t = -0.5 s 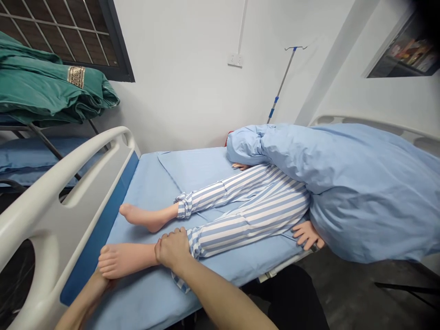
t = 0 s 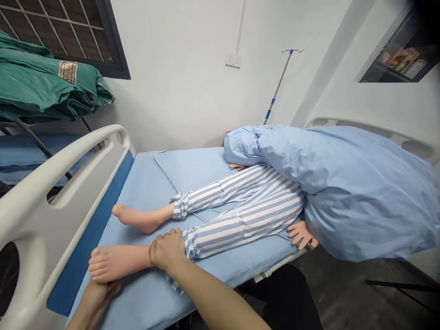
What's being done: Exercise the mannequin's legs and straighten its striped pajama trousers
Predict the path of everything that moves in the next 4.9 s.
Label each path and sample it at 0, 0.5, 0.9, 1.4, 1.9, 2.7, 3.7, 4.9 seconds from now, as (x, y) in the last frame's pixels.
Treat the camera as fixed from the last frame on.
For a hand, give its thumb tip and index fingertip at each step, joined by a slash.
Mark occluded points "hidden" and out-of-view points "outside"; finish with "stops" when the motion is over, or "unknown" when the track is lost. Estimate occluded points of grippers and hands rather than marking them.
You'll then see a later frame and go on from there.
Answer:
right hand: (155, 246)/(159, 244) (154, 245)/(159, 244) (161, 239)/(160, 234) (196, 222)/(198, 221) (197, 223)/(198, 222) (175, 187)/(175, 195) (201, 176)/(202, 183) (239, 162)/(239, 168)

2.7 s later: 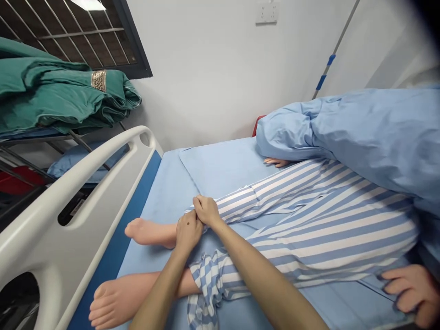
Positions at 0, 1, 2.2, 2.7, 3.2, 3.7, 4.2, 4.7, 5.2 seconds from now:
left hand: (198, 214)/(200, 214) (220, 181)/(220, 191) (271, 172)/(271, 180) (281, 164)/(279, 172) (281, 169)/(279, 179) (196, 201)/(192, 212) (185, 195)/(187, 205) (200, 194)/(199, 204) (219, 183)/(222, 194)
right hand: (197, 195)/(198, 205) (228, 182)/(230, 191) (283, 159)/(284, 167) (288, 158)/(287, 166) (294, 158)/(289, 164) (258, 179)/(263, 187) (192, 199)/(201, 208) (214, 186)/(222, 194) (232, 180)/(239, 187)

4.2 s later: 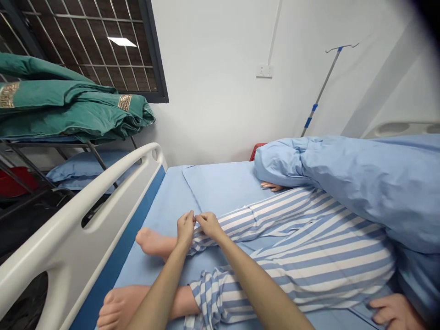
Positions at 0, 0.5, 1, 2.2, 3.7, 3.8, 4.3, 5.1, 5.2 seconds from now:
left hand: (192, 210)/(192, 220) (205, 210)/(203, 220) (223, 202)/(225, 212) (273, 195)/(273, 203) unknown
right hand: (198, 215)/(205, 223) (218, 204)/(225, 212) (234, 199)/(240, 207) (273, 188)/(278, 195) (209, 202)/(212, 211) (213, 202)/(217, 210) (232, 197)/(236, 205) (261, 189)/(265, 196) (265, 189)/(269, 196)

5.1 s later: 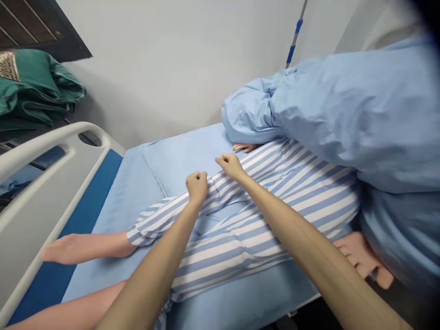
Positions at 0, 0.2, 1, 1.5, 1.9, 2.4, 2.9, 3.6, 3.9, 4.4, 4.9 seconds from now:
blue and white striped pajama trousers: (241, 225) (241, 225) (241, 225) (241, 225) (244, 233) (232, 255) (242, 236) stops
left hand: (206, 174)/(203, 183) (218, 165)/(216, 173) (198, 212)/(197, 222) (137, 305)/(140, 292) outside/(148, 314) outside (138, 277)/(144, 277) (136, 273)/(144, 278) (143, 270)/(152, 275) (195, 248)/(198, 243) (236, 228)/(249, 236)
right hand: (216, 157)/(223, 164) (222, 156)/(228, 163) (237, 164)/(241, 168) (175, 258)/(180, 260) (169, 264)/(175, 265) (169, 265)/(174, 264) (162, 266)/(167, 276) (143, 258)/(154, 275) (186, 241)/(199, 256) (234, 224)/(244, 241) (260, 210)/(271, 225)

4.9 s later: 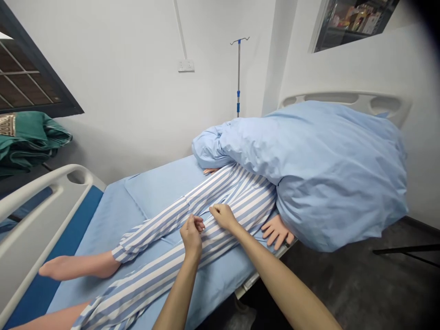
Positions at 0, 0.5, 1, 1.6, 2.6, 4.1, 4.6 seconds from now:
left hand: (193, 216)/(203, 221) (222, 207)/(224, 214) (205, 212)/(208, 221) (125, 269)/(122, 283) (135, 250)/(137, 265) (227, 208)/(225, 218) (207, 219)/(206, 228)
right hand: (210, 206)/(217, 214) (228, 190)/(234, 200) (232, 194)/(240, 200) (168, 246)/(179, 254) (154, 238)/(163, 246) (234, 187)/(239, 200) (236, 191)/(240, 200)

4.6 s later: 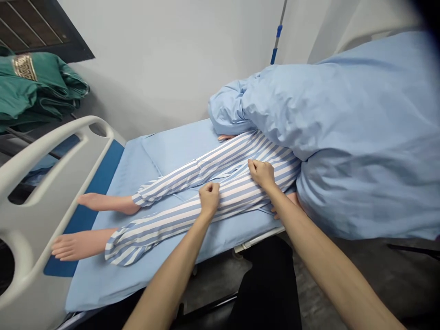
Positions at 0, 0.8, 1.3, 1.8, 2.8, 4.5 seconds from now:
left hand: (217, 186)/(215, 194) (141, 215)/(137, 225) (129, 206)/(131, 216) (152, 198)/(152, 209) (229, 177)/(227, 185) unknown
right hand: (252, 162)/(255, 172) (181, 199)/(188, 209) (139, 201)/(144, 214) (166, 192)/(174, 203) (238, 161)/(243, 174) (180, 181)/(181, 175)

